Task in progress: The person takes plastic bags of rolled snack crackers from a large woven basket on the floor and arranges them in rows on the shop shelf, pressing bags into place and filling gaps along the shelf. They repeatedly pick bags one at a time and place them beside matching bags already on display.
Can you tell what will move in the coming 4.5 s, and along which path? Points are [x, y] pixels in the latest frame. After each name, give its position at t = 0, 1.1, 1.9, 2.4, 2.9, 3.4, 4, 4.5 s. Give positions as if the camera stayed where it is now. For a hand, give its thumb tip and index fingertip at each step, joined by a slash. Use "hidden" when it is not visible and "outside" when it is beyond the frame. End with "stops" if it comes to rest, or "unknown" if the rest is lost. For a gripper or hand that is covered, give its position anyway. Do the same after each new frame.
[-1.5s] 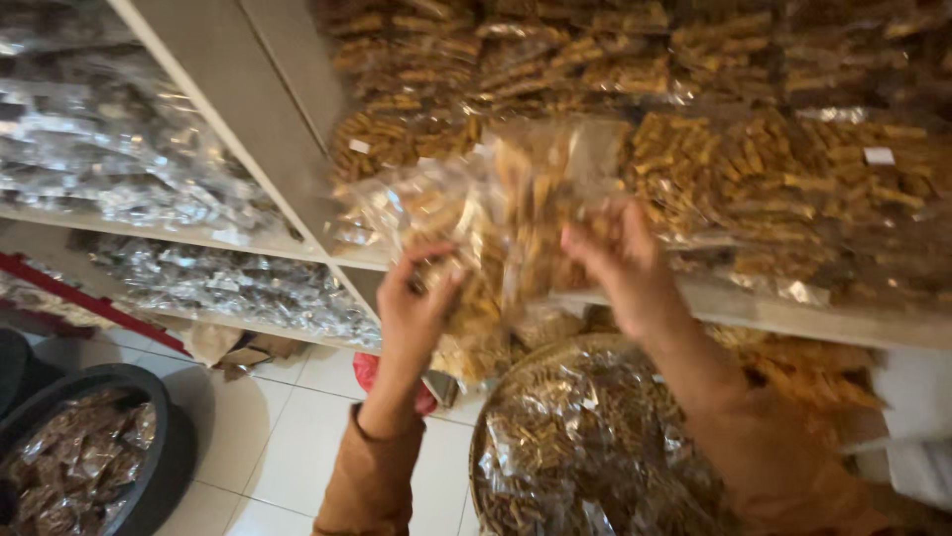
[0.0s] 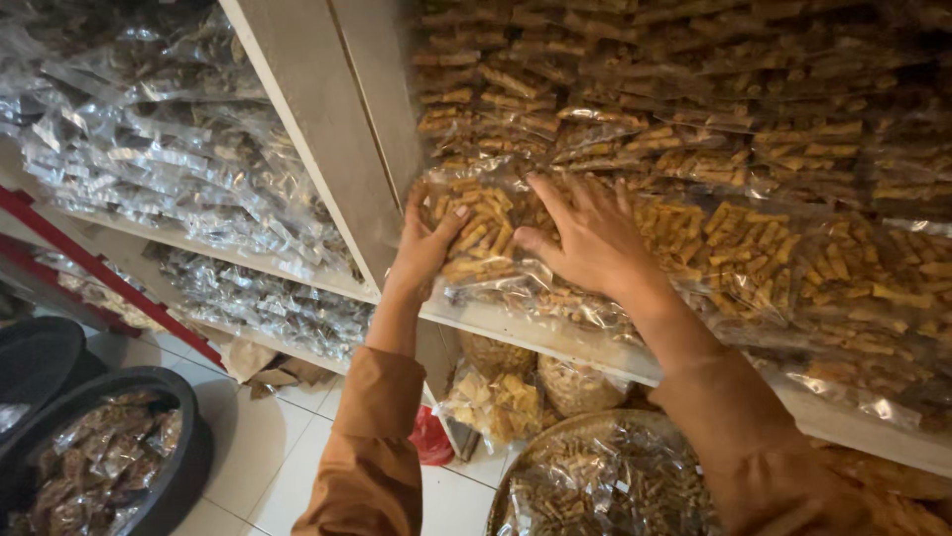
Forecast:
clear bag of rolled crackers: [476, 231] [460, 205] [474, 215] [485, 233] stops
clear bag of rolled crackers: hidden hidden hidden hidden [559, 507] [575, 511] [590, 498] [535, 463]
left hand: [463, 210]/[431, 184] [441, 187]/[423, 156] [468, 171]/[443, 149] [422, 284]/[425, 261] outside/[509, 513] [574, 519]/[566, 508] [561, 463]/[574, 465] [533, 482]/[527, 471]
right hand: [515, 248]/[531, 176] [464, 266]/[468, 211] [458, 264]/[488, 191] [506, 387]/[521, 330] outside outside/[626, 515] [594, 512]/[625, 474] [560, 479]/[566, 442]

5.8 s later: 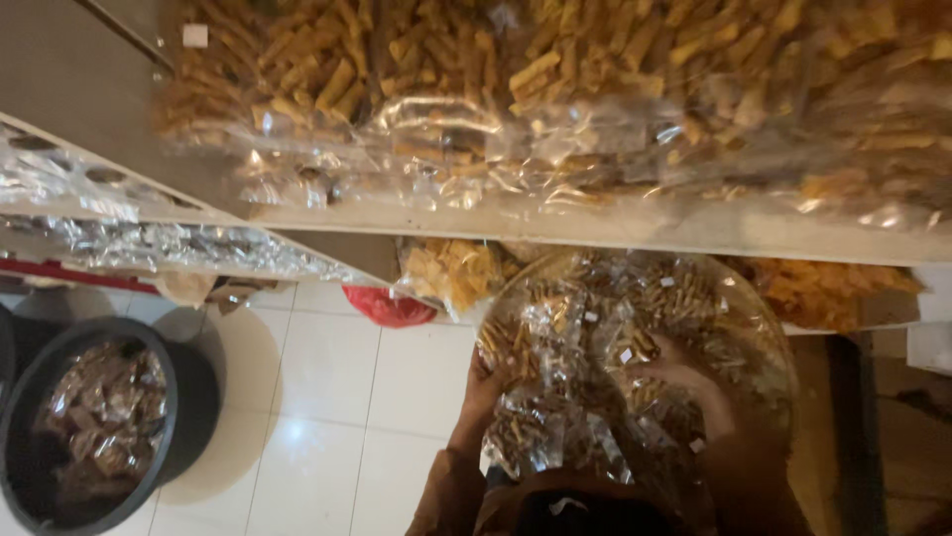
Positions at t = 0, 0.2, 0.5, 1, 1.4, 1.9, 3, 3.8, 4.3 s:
clear bag of rolled crackers: [513, 350] [517, 351] [527, 346] [514, 356] [517, 350] [453, 338] [550, 352] [558, 385] [561, 333]
clear bag of rolled crackers: [632, 365] [617, 368] [572, 355] [526, 341] [526, 329] [450, 317] [585, 357] [593, 396] [644, 337]
left hand: [513, 356]/[497, 331] [524, 357]/[493, 324] [527, 351]/[524, 335] [520, 343]/[515, 325] [535, 353]/[528, 334] [463, 335]/[454, 324] [564, 374]/[565, 361] [566, 389]/[562, 365] [552, 355]/[565, 351]
right hand: [623, 369]/[617, 341] [621, 362]/[616, 334] [592, 353]/[587, 337] [538, 357]/[542, 344] [543, 338]/[548, 338] [517, 398]/[516, 365] [619, 337]/[613, 326] [638, 439]/[616, 410] [645, 352]/[643, 348]

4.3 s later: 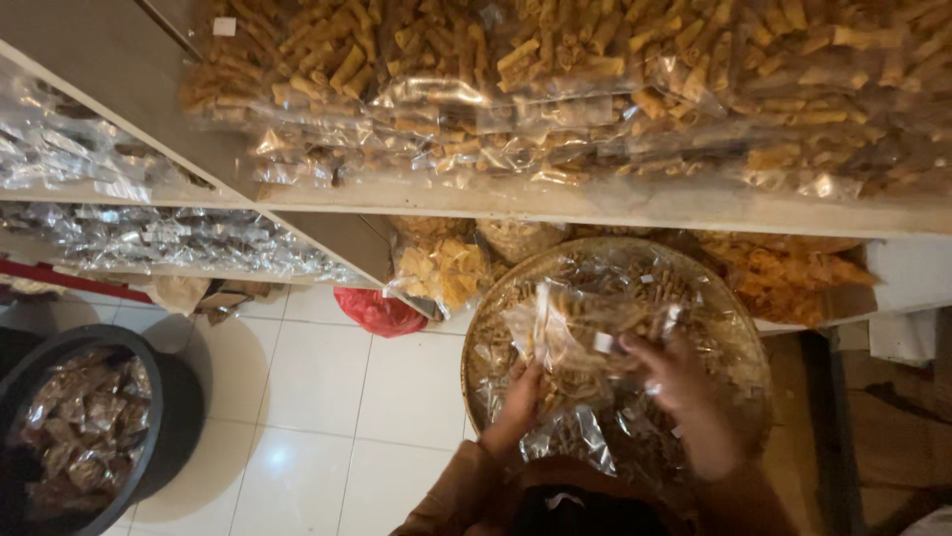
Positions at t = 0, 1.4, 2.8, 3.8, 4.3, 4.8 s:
clear bag of rolled crackers: [547, 335] [249, 205] [330, 26] [302, 28] [305, 38] [314, 49]
clear bag of rolled crackers: [625, 331] [394, 19] [473, 26] [470, 33] [453, 23] [451, 35]
left hand: [539, 354]/[552, 352] [199, 198]/[201, 164] outside [328, 63]/outside [347, 134]/[293, 1] [344, 105]/outside
right hand: [626, 344]/[624, 342] [385, 18]/outside [417, 135]/[420, 16] [383, 173]/[356, 54] [319, 48]/outside [321, 14]/outside

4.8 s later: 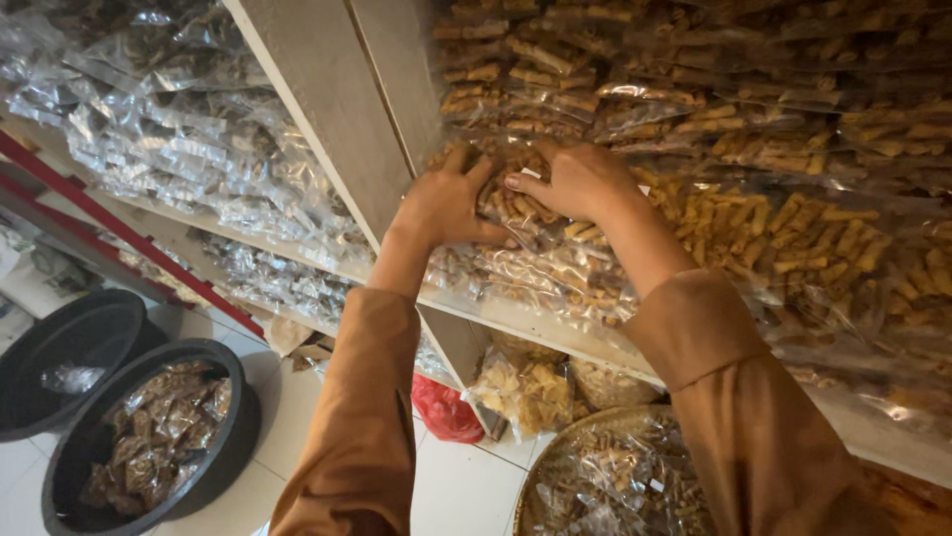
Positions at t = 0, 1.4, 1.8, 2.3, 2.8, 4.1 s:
clear bag of rolled crackers: [602, 208] [635, 220] stops
clear bag of rolled crackers: hidden outside [644, 513] [657, 531] outside outside
clear bag of rolled crackers: hidden hidden hidden hidden [763, 502] [770, 522]
left hand: [506, 244]/[491, 162] outside [609, 523]/[607, 515] outside/[647, 522] outside outside/[611, 533]
right hand: [513, 181]/[539, 139] outside outside [680, 535]/[664, 530] [770, 534]/[754, 522] outside/[759, 524]

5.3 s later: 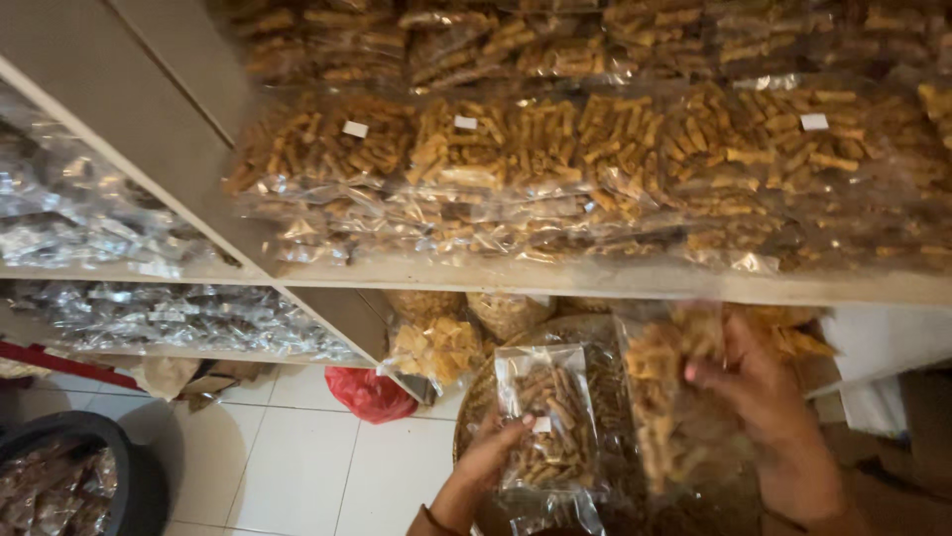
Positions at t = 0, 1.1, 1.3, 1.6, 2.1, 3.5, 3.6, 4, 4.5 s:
clear bag of rolled crackers: [544, 417] [515, 243] [563, 236] [496, 218] [550, 232] [776, 142] [760, 156] stops
clear bag of rolled crackers: [677, 390] [549, 217] [598, 223] [648, 133] [649, 118] [649, 125] [652, 148] stops
left hand: [527, 416]/[511, 394] [471, 214]/[474, 192] [519, 194]/[526, 183] [468, 200]/[466, 186] [520, 222]/[503, 195] [712, 151]/[678, 92] [703, 214]/[684, 150] [531, 462]/[526, 439] [510, 468]/[478, 457]
right hand: [689, 363]/[692, 307] [561, 297]/[490, 275] [658, 274]/[613, 256] [654, 180]/[633, 134] [638, 276]/[647, 192] [707, 221]/[737, 115] [720, 230]/[771, 132] [662, 411]/[682, 384] [620, 374]/[647, 348]

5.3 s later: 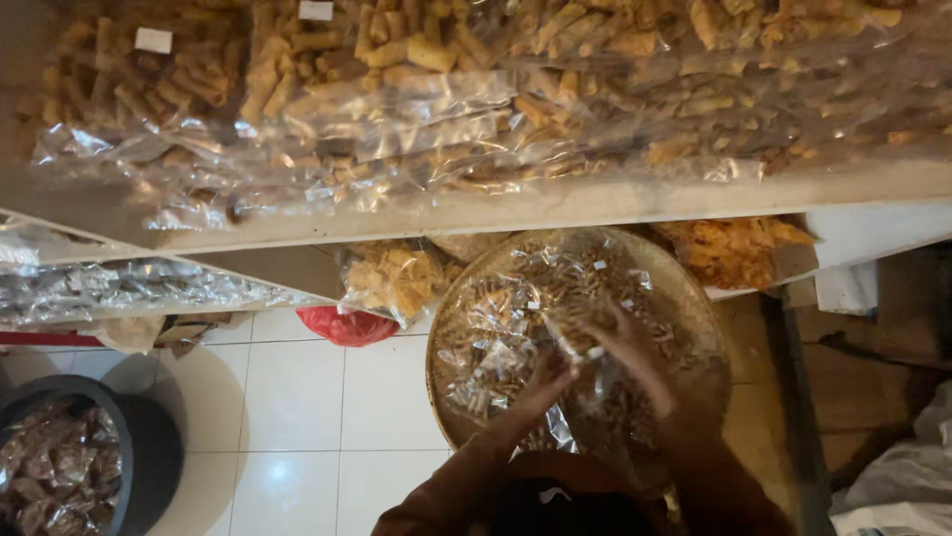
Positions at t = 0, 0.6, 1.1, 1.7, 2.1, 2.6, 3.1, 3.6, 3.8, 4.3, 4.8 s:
clear bag of rolled crackers: [588, 339] [571, 336] [579, 325] [545, 372] [543, 375] [509, 369] [488, 398] [498, 375] [504, 376] [503, 391] [479, 407]
clear bag of rolled crackers: hidden hidden hidden hidden hidden [596, 286] [596, 290] [603, 310] [582, 333] [504, 358] [475, 385]
left hand: [578, 364]/[558, 340] [544, 364]/[533, 307] [533, 337]/[535, 343] [478, 330]/[502, 308] [521, 365]/[516, 345] [481, 366]/[501, 355] [477, 383]/[486, 381] [485, 358]/[498, 357] [495, 362]/[508, 354] [492, 362]/[504, 355] [471, 392]/[470, 380]
right hand: [575, 323]/[597, 295] [578, 336]/[580, 292] [604, 327]/[613, 300] [587, 351]/[594, 341] [567, 365]/[566, 338] [539, 362]/[531, 353] [581, 262]/[609, 228] [596, 297]/[577, 285] [586, 319]/[575, 302] [519, 375]/[523, 337] [545, 320]/[581, 287]

